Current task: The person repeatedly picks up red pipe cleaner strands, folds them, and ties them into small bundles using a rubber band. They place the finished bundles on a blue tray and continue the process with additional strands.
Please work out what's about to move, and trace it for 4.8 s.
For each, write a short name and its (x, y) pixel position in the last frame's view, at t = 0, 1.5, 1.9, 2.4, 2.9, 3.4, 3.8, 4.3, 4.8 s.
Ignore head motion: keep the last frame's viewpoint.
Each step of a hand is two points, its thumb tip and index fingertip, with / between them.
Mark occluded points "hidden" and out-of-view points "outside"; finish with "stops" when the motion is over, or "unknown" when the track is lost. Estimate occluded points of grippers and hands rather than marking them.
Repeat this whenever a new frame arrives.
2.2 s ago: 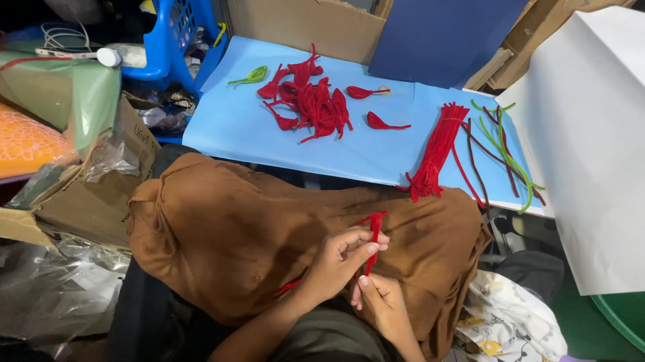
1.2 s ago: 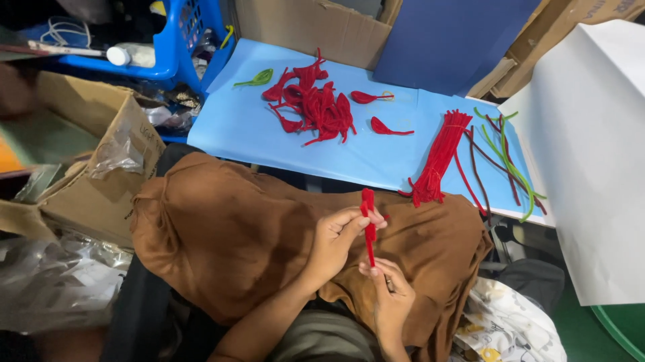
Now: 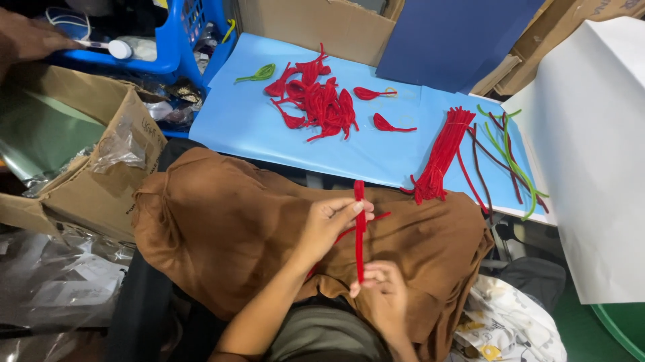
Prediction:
small bunch of folded red pipe cleaners: (360, 221) (388, 239) (381, 228) (378, 242) (371, 255) (372, 219) (368, 228) (368, 232) (360, 251)
left hand: (361, 204)/(372, 206) (377, 240)/(386, 239) (373, 234)/(376, 233) (362, 252)/(366, 255) (367, 238)/(368, 244) (368, 225)/(378, 228) (371, 236)/(381, 231) (369, 242)/(381, 239) (369, 245)/(378, 237)
right hand: (364, 279)/(366, 270) (380, 246)/(385, 250) (382, 241)/(386, 232) (394, 258)/(388, 252) (391, 260)/(394, 259) (374, 232)/(370, 243) (375, 245)/(370, 252) (365, 251)/(356, 257) (359, 264)/(352, 275)

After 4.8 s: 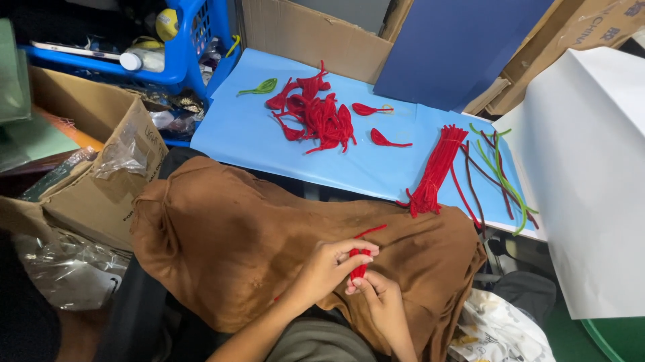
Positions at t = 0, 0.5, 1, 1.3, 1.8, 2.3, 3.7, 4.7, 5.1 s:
small bunch of folded red pipe cleaners: (359, 264) (353, 265) (363, 257) (371, 252) (367, 254) (375, 262) (368, 270) (317, 229) (312, 219)
long red pipe cleaner: (365, 232) (365, 232) (365, 232) (365, 232) (365, 232) (365, 232) (365, 232) (348, 265) (322, 253)
left hand: (368, 259)/(376, 251) (362, 250)/(370, 249) (364, 250)/(365, 220) (369, 260)/(364, 258) (365, 263)/(380, 258) (376, 278)/(375, 281) (370, 286)/(377, 280) (325, 238)/(329, 233) (315, 214)/(325, 225)
right hand: (357, 277)/(350, 289) (354, 281)/(347, 292) (359, 273)/(352, 279) (365, 268)/(358, 278) (362, 270)/(355, 282) (374, 263)/(370, 243) (373, 266)/(370, 257) (346, 254)/(345, 245) (334, 269)/(329, 274)

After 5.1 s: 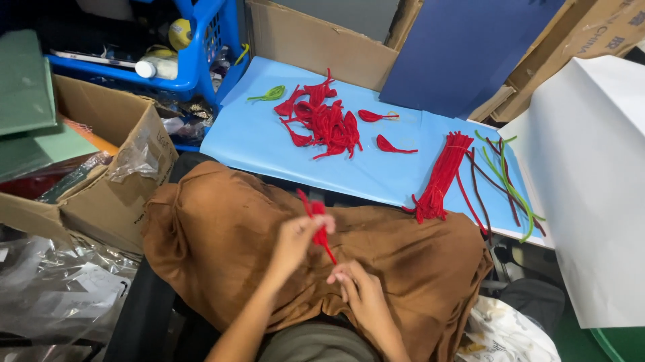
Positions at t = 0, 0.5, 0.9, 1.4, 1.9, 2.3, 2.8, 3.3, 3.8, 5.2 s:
small bunch of folded red pipe cleaners: (319, 223) (345, 230) (364, 242) (355, 239) (357, 229) (336, 205) (350, 207) (361, 227) (355, 230) (362, 259)
long red pipe cleaner: (332, 256) (347, 270) (365, 289) (366, 299) (353, 308) (342, 270) (354, 262) (359, 278) (370, 276) (371, 307)
left hand: (322, 219)/(331, 229) (352, 229)/(360, 232) (366, 252)/(360, 261) (364, 258)/(370, 245) (364, 241)/(372, 242) (342, 202)/(351, 204) (356, 209)/(364, 213) (368, 235)/(378, 240) (365, 239)/(374, 243) (368, 273)/(375, 281)
right hand: (340, 273)/(335, 279) (381, 267)/(372, 270) (371, 249)/(368, 240) (370, 248)/(366, 249) (360, 257)/(359, 259) (345, 288)/(339, 292) (356, 280)/(357, 279) (359, 299)/(357, 285) (373, 289)/(375, 292) (353, 326)/(364, 319)

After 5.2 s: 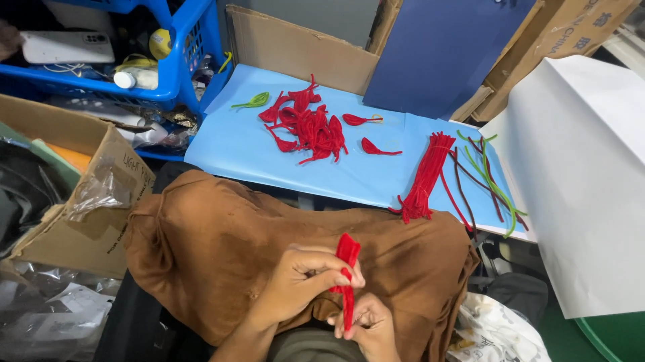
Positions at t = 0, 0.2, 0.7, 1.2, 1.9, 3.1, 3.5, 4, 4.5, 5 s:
small bunch of folded red pipe cleaners: (345, 260) (339, 245) (339, 221) (324, 211) (356, 231) (381, 278) (390, 289) (374, 262) (377, 263) (380, 270)
long red pipe cleaner: (349, 307) (348, 295) (348, 276) (360, 275) (411, 261) (438, 246) (446, 246) (393, 208) (413, 219) (422, 224)
left hand: (351, 274)/(358, 282) (345, 255)/(356, 261) (346, 228)/(355, 233) (333, 212)/(341, 211) (361, 240)/(372, 237) (381, 284)/(393, 290) (385, 298)/(400, 306) (376, 268)/(386, 269) (373, 274)/(390, 267) (376, 280)/(394, 272)
right hand: (342, 328)/(353, 321) (343, 317)/(357, 304) (349, 297)/(351, 281) (371, 261)/(367, 260) (405, 260)/(408, 257) (440, 234)/(429, 256) (455, 230)/(443, 255) (389, 253)/(373, 244) (386, 257)/(377, 252) (388, 264)/(381, 262)

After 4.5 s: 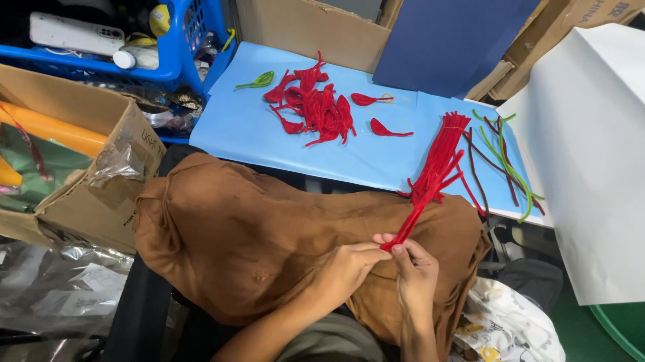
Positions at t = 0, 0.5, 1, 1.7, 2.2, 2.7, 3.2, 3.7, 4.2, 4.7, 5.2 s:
small bunch of folded red pipe cleaners: (384, 248) (387, 255) (382, 249) (388, 266) (405, 265) (384, 275) (385, 272) (381, 256) (361, 249) (349, 237) (350, 257)
long red pipe cleaner: (423, 203) (432, 209) (425, 207) (434, 210) (476, 225) (448, 224) (449, 227) (454, 242) (425, 232) (416, 241) (432, 229)
left hand: (380, 259)/(398, 253) (383, 265)/(402, 258) (374, 259)/(392, 255) (388, 273)/(403, 274) (400, 274)/(418, 274) (387, 282)/(400, 285) (387, 279)/(399, 279) (370, 268)/(393, 260) (374, 253)/(376, 246) (364, 240)/(367, 236) (370, 245)/(375, 247)
right hand: (394, 243)/(385, 237) (396, 249)/(389, 247) (393, 245)/(391, 244) (412, 243)/(393, 238) (431, 242)/(422, 244) (404, 262)/(392, 252) (406, 256)/(399, 257) (398, 250)/(393, 248) (385, 245)/(386, 238) (412, 243)/(412, 241) (391, 252)/(377, 239)

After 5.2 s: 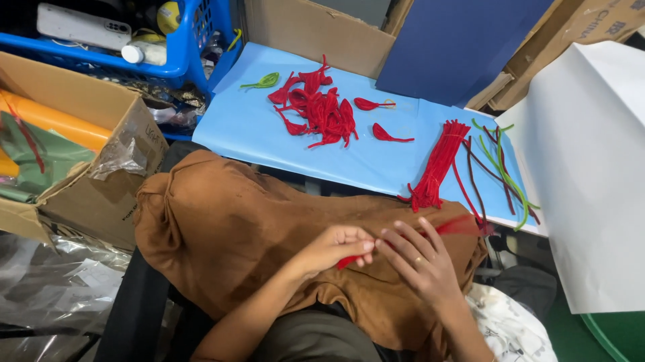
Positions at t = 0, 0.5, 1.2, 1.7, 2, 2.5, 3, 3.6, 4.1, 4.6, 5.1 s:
small bunch of folded red pipe cleaners: (352, 258) (351, 275) (369, 269) (357, 264) (359, 276) (376, 262) (388, 252) (427, 215) (408, 232) (403, 234) (384, 254)
long red pipe cleaner: (433, 233) (434, 253) (419, 310) (433, 250) (438, 257) (460, 265) (405, 274) (406, 248) (395, 234) (383, 226) (388, 209)
left hand: (372, 247)/(377, 250) (373, 272)/(376, 277) (395, 299)/(381, 298) (384, 251)/(382, 258) (387, 265)/(388, 272) (397, 274)/(394, 274) (398, 235)/(392, 230) (390, 249)/(390, 255) (400, 225)/(378, 220) (382, 217)/(386, 206) (404, 209)/(410, 174)
right hand: (394, 254)/(380, 241) (385, 276)/(382, 272) (390, 306)/(387, 308) (396, 268)/(398, 270) (398, 272)/(399, 269) (407, 274)/(408, 271) (390, 257)/(391, 259) (428, 228)/(419, 239) (407, 251)/(408, 260) (403, 260)/(404, 271) (366, 277)/(372, 292)

